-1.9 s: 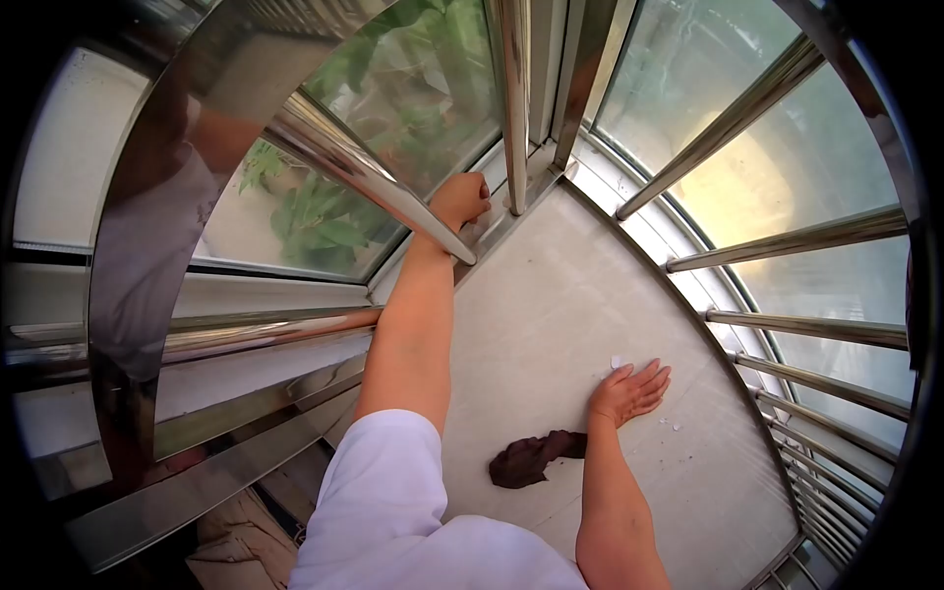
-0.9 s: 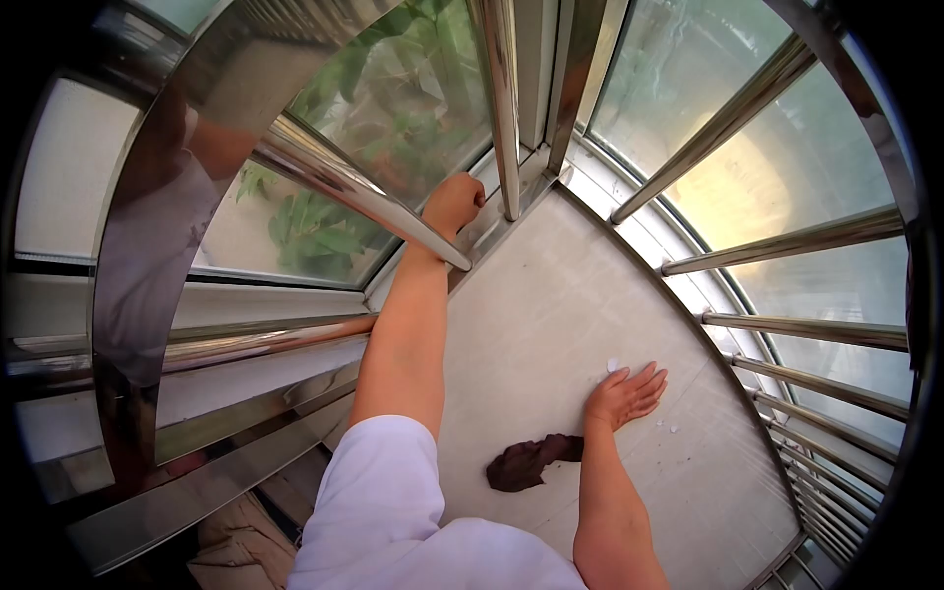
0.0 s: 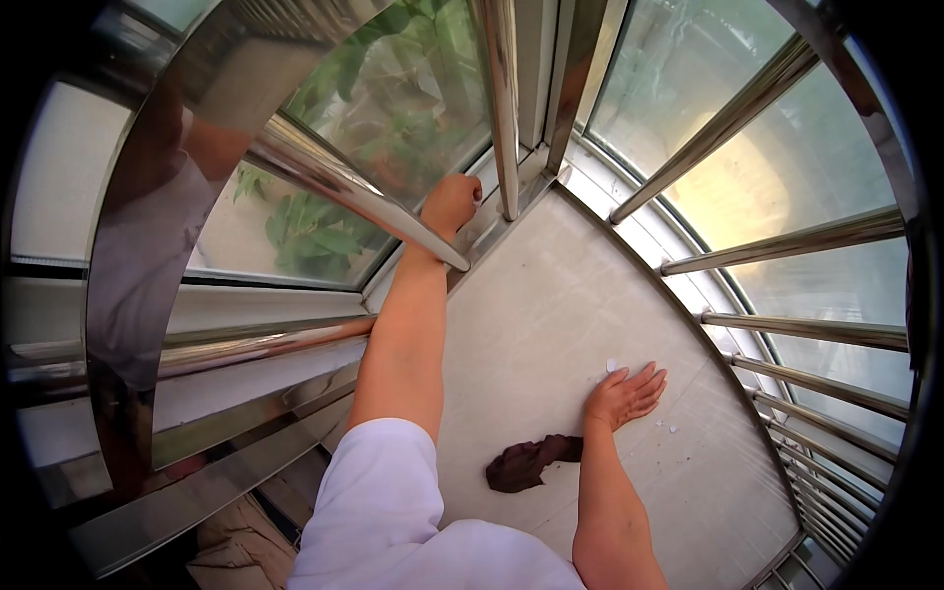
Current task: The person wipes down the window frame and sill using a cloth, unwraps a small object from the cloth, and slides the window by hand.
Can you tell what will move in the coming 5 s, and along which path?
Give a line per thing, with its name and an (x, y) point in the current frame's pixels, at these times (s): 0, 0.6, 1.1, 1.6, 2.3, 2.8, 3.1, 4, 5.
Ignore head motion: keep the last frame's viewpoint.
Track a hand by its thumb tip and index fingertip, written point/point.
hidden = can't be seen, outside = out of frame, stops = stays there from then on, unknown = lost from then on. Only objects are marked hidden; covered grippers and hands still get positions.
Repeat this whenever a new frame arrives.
left hand: (466, 203)/(475, 198) (470, 202)/(477, 198) (471, 204)/(474, 198) (489, 220)/(494, 205) (500, 213)/(508, 201) (510, 200)/(513, 204) (509, 193)/(512, 207) (555, 318)/(546, 290) (564, 355)/(559, 325)

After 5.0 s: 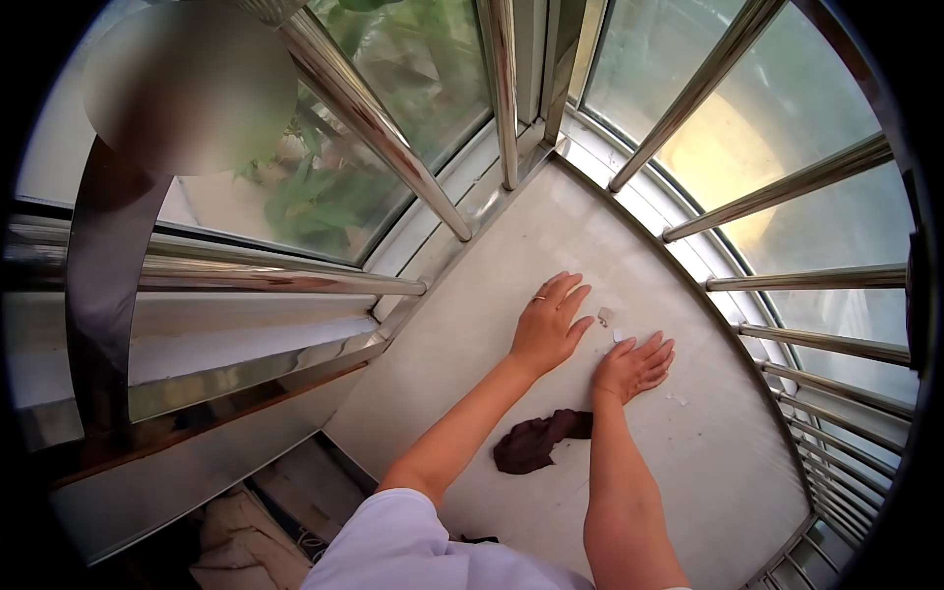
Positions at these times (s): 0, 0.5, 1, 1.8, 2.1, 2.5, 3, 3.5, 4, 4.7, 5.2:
left hand: (585, 314)/(578, 284) (435, 196)/(448, 209) (454, 162)/(478, 187) (472, 153)/(480, 189) (420, 223)/(432, 217) (540, 439)/(542, 409) (404, 250)/(401, 242) (422, 246)/(414, 235) (423, 246)/(416, 242) (479, 390)/(465, 368) (446, 376)/(421, 357)

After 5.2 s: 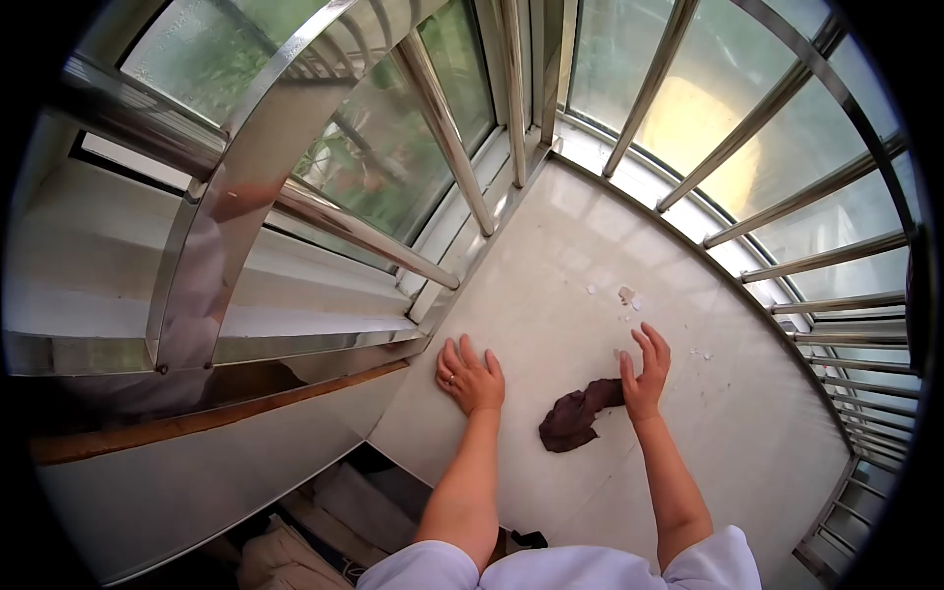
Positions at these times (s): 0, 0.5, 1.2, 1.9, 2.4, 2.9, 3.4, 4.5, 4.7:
right hand: (624, 354)/(634, 334) (535, 168)/(526, 145) (503, 152)/(513, 139) (526, 143)/(521, 133) (524, 154)/(525, 146) (512, 144)/(510, 144) (515, 174)/(511, 162) stops

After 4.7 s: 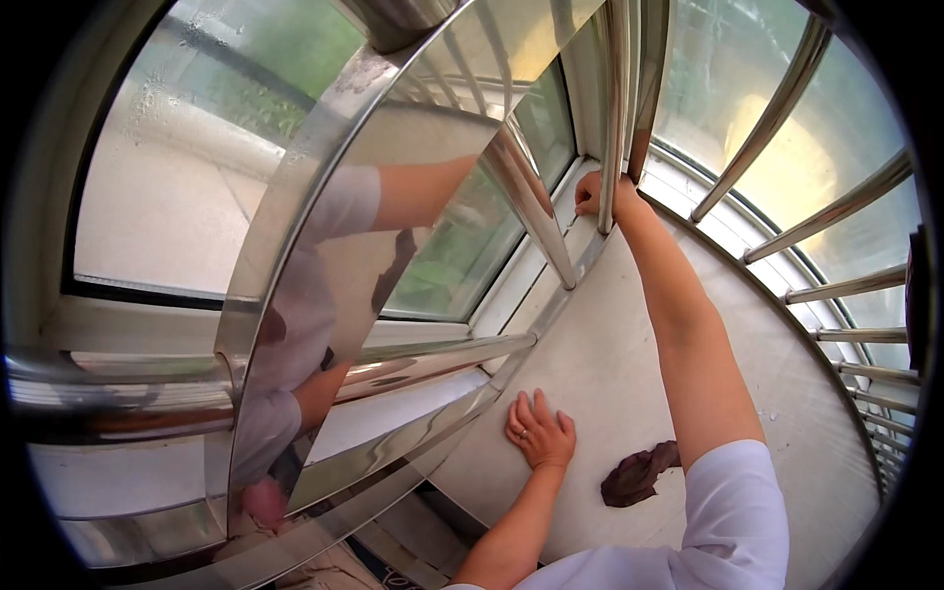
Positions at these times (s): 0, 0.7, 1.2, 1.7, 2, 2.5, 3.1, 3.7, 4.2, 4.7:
dark brown cloth: (637, 475) (637, 475) (653, 481) (620, 220) (604, 227) (579, 237) (573, 232) (670, 276) (689, 291) (689, 291)
right hand: (579, 213)/(582, 203) (685, 432)/(685, 416) (673, 471)/(676, 449) (613, 186)/(596, 160) (582, 174)/(578, 159) (553, 219)/(547, 215) (563, 226)/(546, 217) (664, 270)/(655, 248) (533, 213)/(531, 214) (556, 222)/(550, 220)

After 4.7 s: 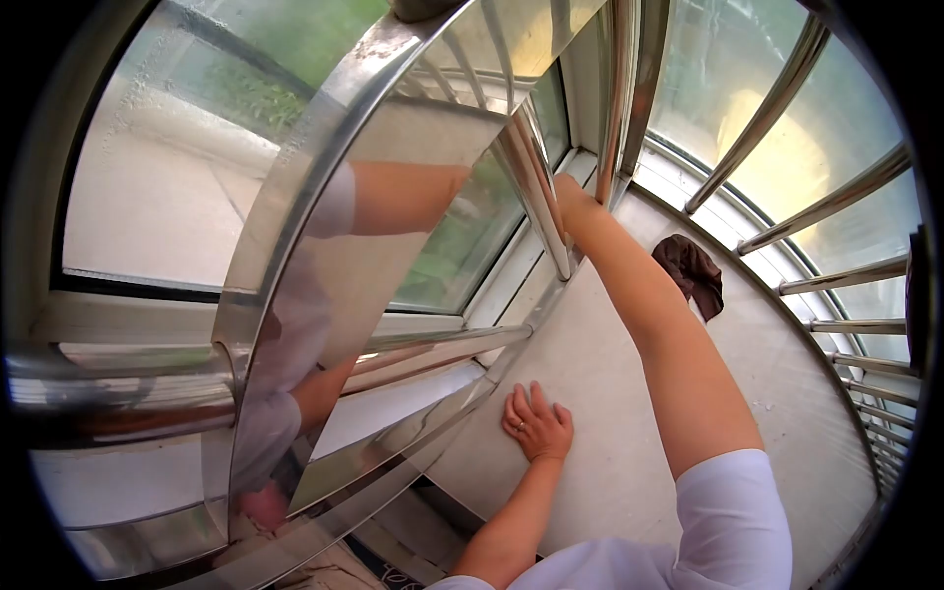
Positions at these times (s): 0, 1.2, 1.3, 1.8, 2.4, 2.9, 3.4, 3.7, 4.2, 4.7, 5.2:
dark brown cloth: (689, 271) (689, 271) (689, 271) (689, 271) (689, 271) (687, 275) (583, 245) (557, 248) (525, 251) (522, 297) (613, 297)
right hand: (557, 214)/(551, 212) (554, 231)/(556, 214) (556, 238)/(555, 220) (554, 225)/(550, 222) (550, 242)/(548, 237) (665, 305)/(664, 283) (604, 260)/(588, 240) (551, 226)/(543, 221) (527, 257)/(508, 244) (514, 284)/(503, 284) (639, 308)/(620, 291)

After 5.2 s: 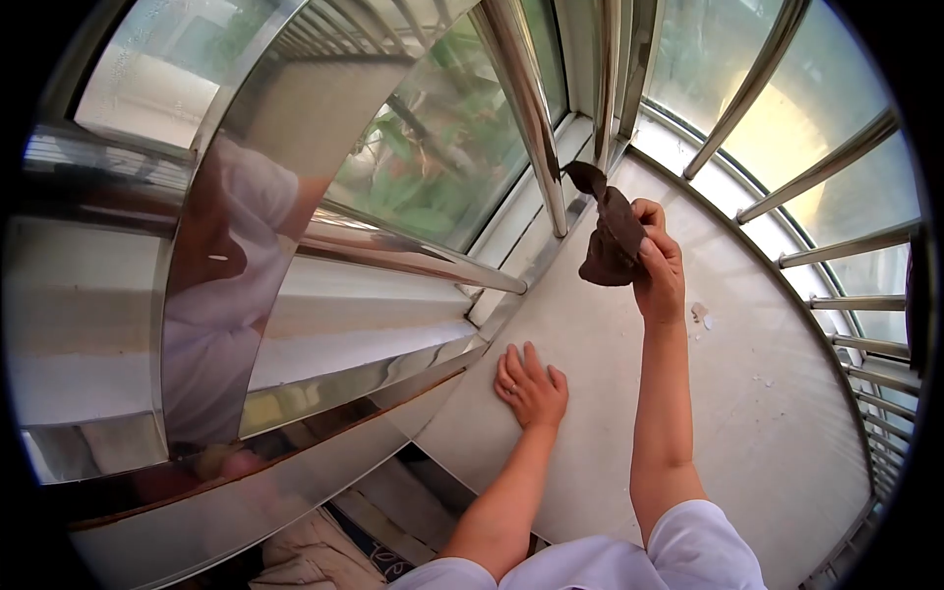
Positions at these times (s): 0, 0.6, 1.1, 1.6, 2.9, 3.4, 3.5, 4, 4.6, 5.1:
dark brown cloth: (612, 236) (555, 246) (517, 264) (520, 266) (530, 271) (533, 278) (532, 279) (549, 264) (500, 285) (536, 255)
left hand: (548, 369)/(526, 345) (548, 369)/(527, 345) (552, 369)/(529, 346) (556, 369)/(533, 347) (564, 373)/(542, 350) (566, 374)/(543, 350) stops
right hand: (638, 238)/(619, 222) (502, 255)/(504, 255) (491, 250)/(490, 245) (490, 260)/(490, 259) (499, 266)/(508, 266) (512, 258)/(513, 258) (512, 252)/(510, 252) (589, 299)/(569, 284) (498, 279)/(496, 277) (529, 256)/(534, 257)

